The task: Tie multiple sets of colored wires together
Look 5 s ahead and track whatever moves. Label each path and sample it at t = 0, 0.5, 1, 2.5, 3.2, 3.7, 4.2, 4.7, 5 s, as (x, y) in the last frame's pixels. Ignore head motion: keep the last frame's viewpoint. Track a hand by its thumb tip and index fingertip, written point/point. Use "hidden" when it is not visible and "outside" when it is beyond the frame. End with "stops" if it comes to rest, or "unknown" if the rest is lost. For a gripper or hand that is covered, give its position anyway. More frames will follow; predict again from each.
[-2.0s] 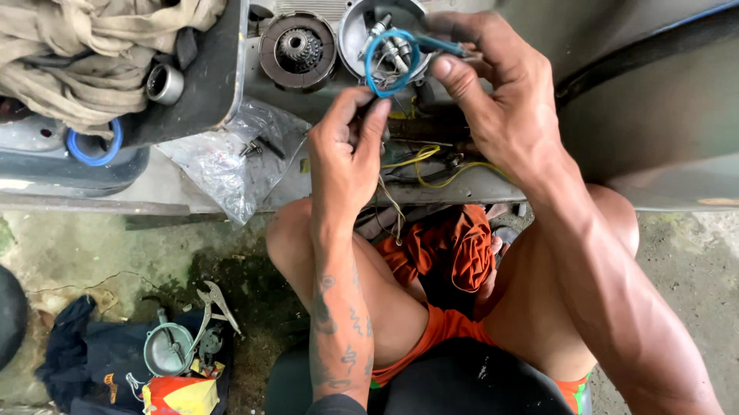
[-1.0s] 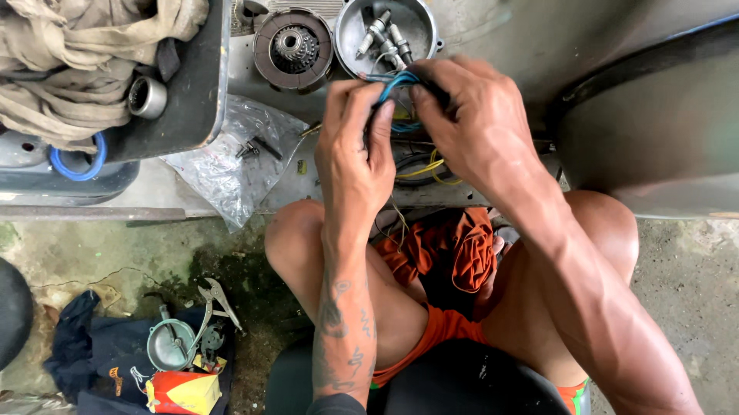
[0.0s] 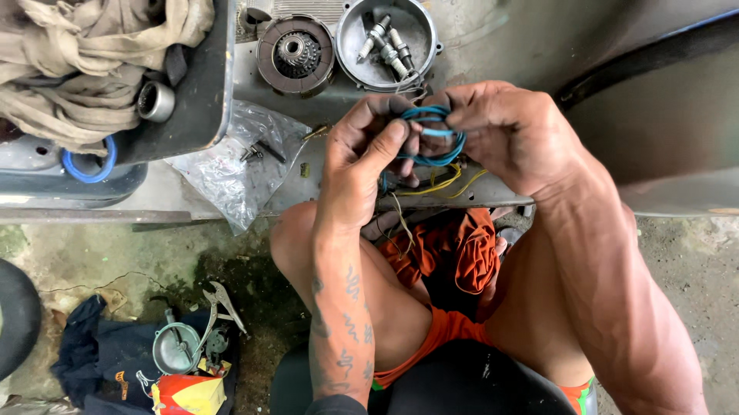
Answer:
blue wire coil: (432, 135) (407, 106) (402, 124) (402, 112) (421, 126) (433, 129) (351, 91) (262, 96) (277, 86)
yellow wire coil: (445, 180) (445, 180) (445, 180) (445, 180) (445, 180) (445, 180) (410, 161) (454, 163) (437, 160)
left hand: (402, 128)/(410, 116) (374, 123)/(386, 127) (380, 120)/(389, 127) (391, 112)/(397, 98) (400, 106)/(404, 100) (420, 119)/(419, 85) (328, 100)/(317, 74) (258, 113)/(236, 98) (300, 105)/(238, 89)
right hand: (453, 121)/(417, 131) (426, 117)/(413, 110) (414, 98)/(419, 92) (411, 98)/(405, 71) (425, 111)/(415, 120) (432, 94)/(432, 121) (409, 137)/(416, 131) (441, 138)/(460, 169) (419, 132)/(455, 161)

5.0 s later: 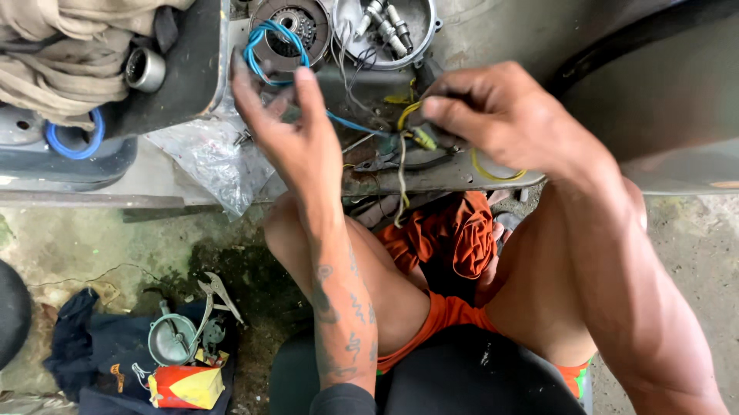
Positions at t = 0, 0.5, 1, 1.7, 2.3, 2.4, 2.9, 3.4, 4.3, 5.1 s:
blue wire coil: (277, 53) (322, 83) stops
yellow wire coil: (445, 129) (421, 101) (384, 56) (416, 99) (397, 79) (417, 96) (382, 82) (431, 74) (411, 56) (403, 63)
left hand: (301, 76)/(235, 58) (391, 82)/(391, 62) (323, 65)/(335, 87) (423, 104)/(435, 95) (372, 97)/(389, 108) (395, 107)/(408, 124) (375, 83)/(388, 81) (417, 82)/(423, 80) (402, 71)/(411, 70) (398, 66)/(394, 74)
right hand: (425, 102)/(461, 132) (419, 122)/(424, 121) (467, 40)/(477, 49) (444, 93)/(413, 65) (475, 55)/(478, 60) (475, 64)/(464, 47) (443, 68)/(439, 41) (459, 38)/(476, 73) (425, 63)/(423, 73) (419, 85)/(442, 99)

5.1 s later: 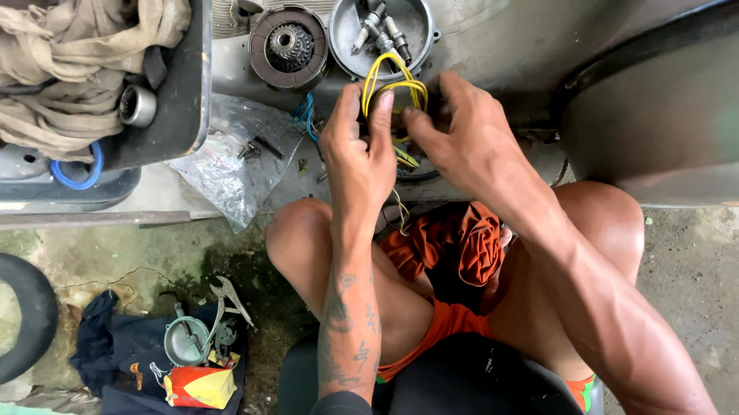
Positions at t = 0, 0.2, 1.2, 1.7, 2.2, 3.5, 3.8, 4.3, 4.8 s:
yellow wire coil: (393, 90) (379, 100) (396, 101) (414, 91) (411, 94) (408, 61) (422, 55) (445, 57) (475, 79)
left hand: (386, 96)/(384, 102) (362, 90)/(369, 107) (390, 100)/(391, 84) (396, 97)/(401, 80) (387, 99)/(397, 88) (395, 87)/(383, 91) (426, 89)/(409, 93) (449, 81)/(437, 87) (464, 101)/(453, 97)
right hand: (411, 109)/(435, 122) (419, 119)/(446, 136) (449, 93)/(476, 103) (453, 56)/(454, 83) (434, 82)/(420, 95) (413, 98)/(422, 116) (422, 111)/(428, 130) (468, 92)/(462, 119) (484, 92)/(495, 60)

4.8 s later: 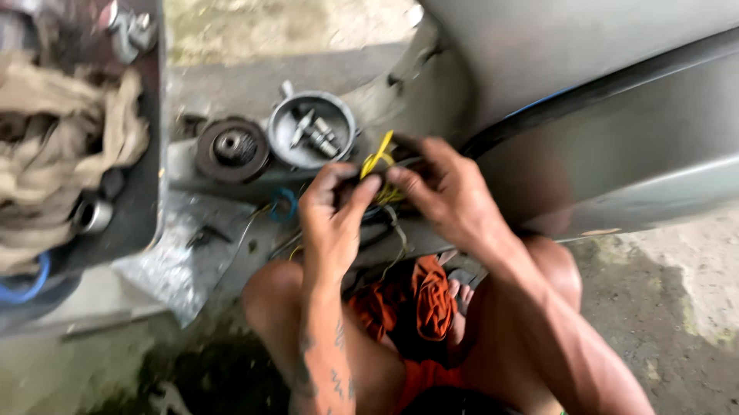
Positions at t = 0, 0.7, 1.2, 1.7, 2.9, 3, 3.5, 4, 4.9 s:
yellow wire coil: (380, 164) (378, 201) (349, 183) (350, 189) (350, 189) (352, 185) (356, 182) (366, 193) (343, 191)
left hand: (375, 180)/(367, 178) (373, 191)/(370, 174) (335, 174)/(335, 156) (337, 179)/(337, 155) (343, 184)/(340, 158) (346, 186)/(334, 151) (353, 182)/(355, 154) (351, 180)/(360, 164) (326, 175)/(330, 159)
right hand: (387, 173)/(392, 150) (383, 188)/(381, 204) (363, 200)/(374, 199) (366, 191)/(359, 198) (366, 195)/(371, 191) (365, 194)/(371, 189) (372, 188)/(368, 181) (375, 181)/(369, 178) (357, 224)/(356, 230)

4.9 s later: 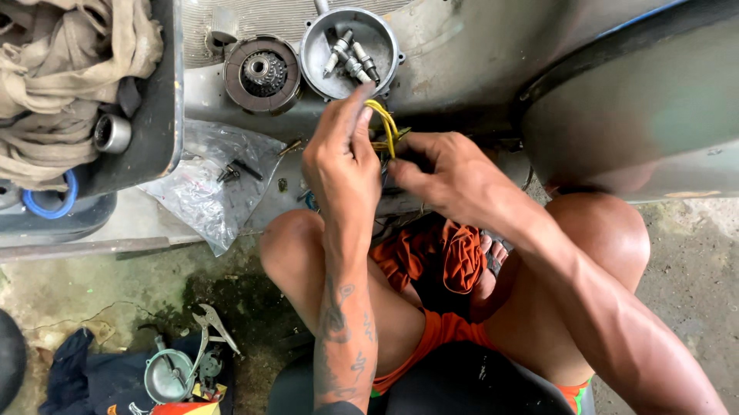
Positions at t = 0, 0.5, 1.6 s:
yellow wire coil: (383, 127) (402, 128) (403, 121)
left hand: (365, 107)/(371, 87) (397, 133)/(390, 108) (399, 112)/(397, 97)
right hand: (397, 167)/(394, 174) (443, 103)/(446, 95) (410, 118)/(402, 121)

